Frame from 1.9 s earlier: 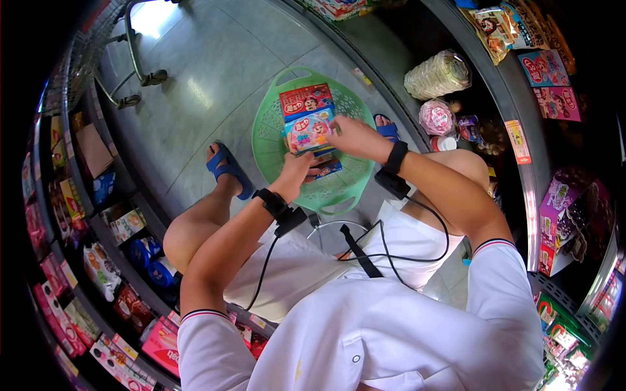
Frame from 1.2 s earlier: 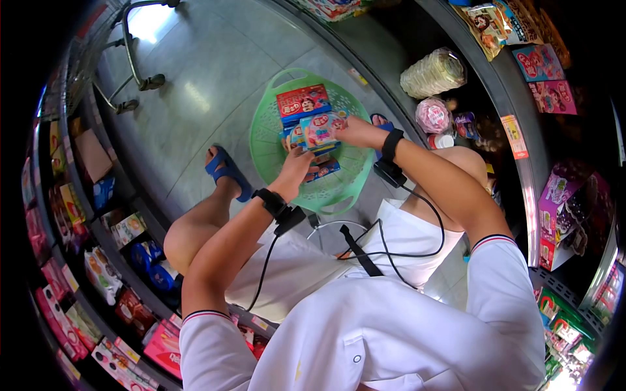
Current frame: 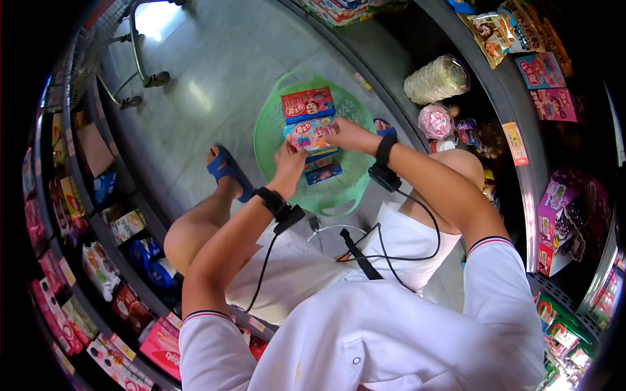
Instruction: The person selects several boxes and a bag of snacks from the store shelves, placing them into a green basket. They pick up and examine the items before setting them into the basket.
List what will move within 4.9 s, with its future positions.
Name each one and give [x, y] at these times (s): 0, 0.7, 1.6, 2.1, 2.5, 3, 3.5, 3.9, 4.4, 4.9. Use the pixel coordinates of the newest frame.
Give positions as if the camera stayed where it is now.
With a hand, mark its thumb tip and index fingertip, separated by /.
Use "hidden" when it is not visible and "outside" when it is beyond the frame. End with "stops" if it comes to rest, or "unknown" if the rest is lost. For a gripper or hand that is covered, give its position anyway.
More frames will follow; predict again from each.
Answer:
left hand: [304, 149]/[300, 140] [305, 146]/[299, 139] [306, 151]/[298, 146] [307, 151]/[298, 146] [306, 148]/[293, 142] [306, 140]/[287, 134] [305, 140]/[286, 130] [307, 143]/[288, 134] stops
right hand: [325, 139]/[333, 130] [325, 139]/[334, 127] [330, 137]/[337, 121] [329, 138]/[336, 120] [330, 134]/[338, 115] [329, 132]/[338, 117] [327, 130]/[338, 115] [329, 129]/[338, 119] [335, 125]/[340, 125] [333, 122]/[339, 124]

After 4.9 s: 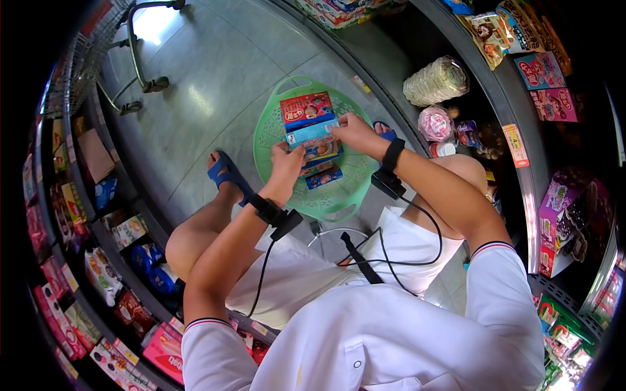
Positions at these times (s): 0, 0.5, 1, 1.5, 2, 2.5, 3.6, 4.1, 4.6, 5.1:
left hand: [303, 147]/[287, 144] [299, 145]/[288, 145] [297, 142]/[297, 147] [297, 143]/[298, 146] [301, 143]/[300, 146] [297, 146]/[297, 151] [301, 155]/[297, 154] [301, 153]/[301, 154] [301, 151]/[295, 152] [301, 148]/[289, 151]
right hand: [332, 127]/[338, 129] [332, 129]/[335, 130] [333, 129]/[336, 132] [334, 129]/[336, 133] [332, 129]/[336, 137] [332, 128]/[336, 129] [330, 131]/[336, 140] [333, 134]/[341, 142] [330, 134]/[336, 141] [329, 134]/[335, 140]

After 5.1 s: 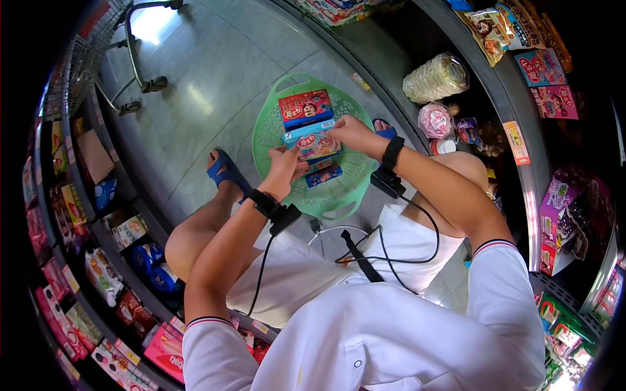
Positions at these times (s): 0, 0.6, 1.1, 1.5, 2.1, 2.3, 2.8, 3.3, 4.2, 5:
left hand: [300, 146]/[288, 149] [298, 148]/[296, 152] [299, 149]/[296, 152] [299, 147]/[294, 151] [300, 143]/[300, 150] [301, 145]/[299, 152] [302, 153]/[300, 158] [299, 157]/[296, 161] [301, 156]/[301, 159] [302, 151]/[301, 154]
right hand: [328, 131]/[334, 137] [327, 130]/[333, 136] [327, 132]/[333, 134] [326, 132]/[333, 133] [322, 138]/[327, 137] [323, 138]/[329, 140] [324, 146]/[326, 147] [330, 154]/[339, 151] [329, 166]/[337, 158] [339, 160]/[344, 155]

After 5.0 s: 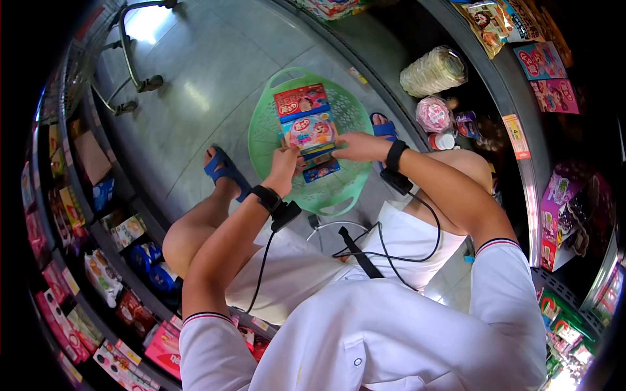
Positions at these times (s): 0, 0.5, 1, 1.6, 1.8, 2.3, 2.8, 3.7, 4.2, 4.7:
pink snack box: [555, 96] [555, 96] [555, 96] [555, 96] [555, 96] [550, 92] [483, 112] [312, 130] [317, 132] [306, 103]
left hand: [298, 146]/[297, 150] [298, 141]/[287, 141] [301, 142]/[292, 141] [302, 125]/[304, 120] [297, 121]/[300, 116] [297, 123]/[301, 117] [312, 142]/[326, 136] [294, 133]/[302, 135] [305, 130]/[308, 135] [284, 110]/[287, 108]
right hand: [335, 155]/[341, 149] [337, 152]/[340, 145] [335, 153]/[338, 145] [441, 77]/[437, 69] [549, 83]/[549, 77] [565, 100]/[573, 92] [521, 154]/[529, 146] [349, 127]/[346, 124] [343, 137]/[344, 132] [330, 120]/[332, 115]

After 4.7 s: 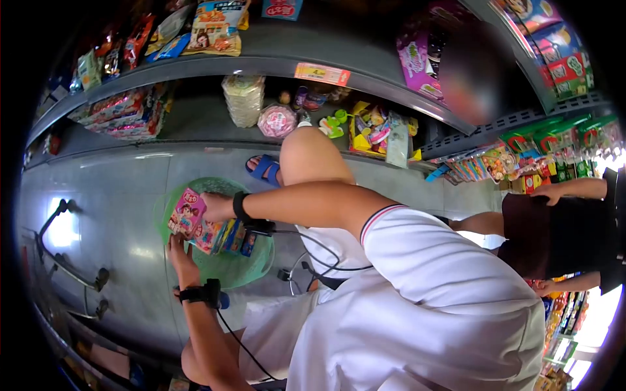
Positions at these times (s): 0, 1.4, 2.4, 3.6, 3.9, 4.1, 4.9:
light blue snack box: [282, 8] outside [220, 226] [200, 234] stops
left hand: [174, 235]/[176, 230] [164, 247]/[163, 239] [203, 257]/[205, 248] [200, 248]/[198, 249] [191, 241]/[186, 238] [185, 239]/[176, 236] [190, 244]/[181, 239]
right hand: [197, 217]/[199, 209] outside [237, 221]/[235, 218] [221, 224]/[224, 209] [230, 197]/[229, 185] [212, 129]/[209, 119] [203, 35]/[218, 37]

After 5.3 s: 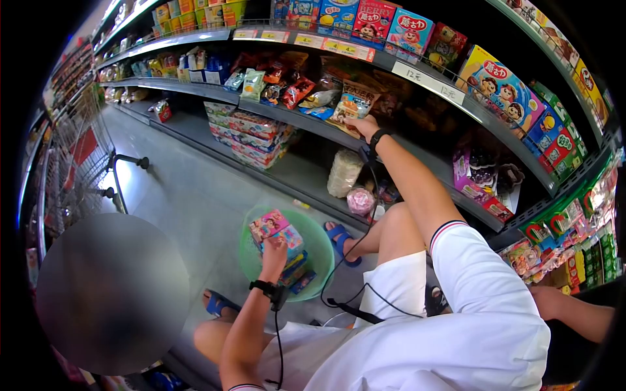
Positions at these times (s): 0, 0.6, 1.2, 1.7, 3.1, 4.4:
tan and blue snack bag: [354, 107] [342, 165] [327, 243] [321, 242] [315, 236] [317, 251]
left hand: [283, 242]/[275, 239] [288, 232]/[283, 224] [315, 262]/[314, 265] [314, 261]/[312, 264] [306, 259]/[304, 260] [312, 258]/[310, 257]
right hand: [345, 120]/[348, 119] [342, 186]/[347, 174] [330, 259]/[329, 252] [328, 263]/[327, 253] [328, 259]/[329, 254] [326, 256]/[320, 256]

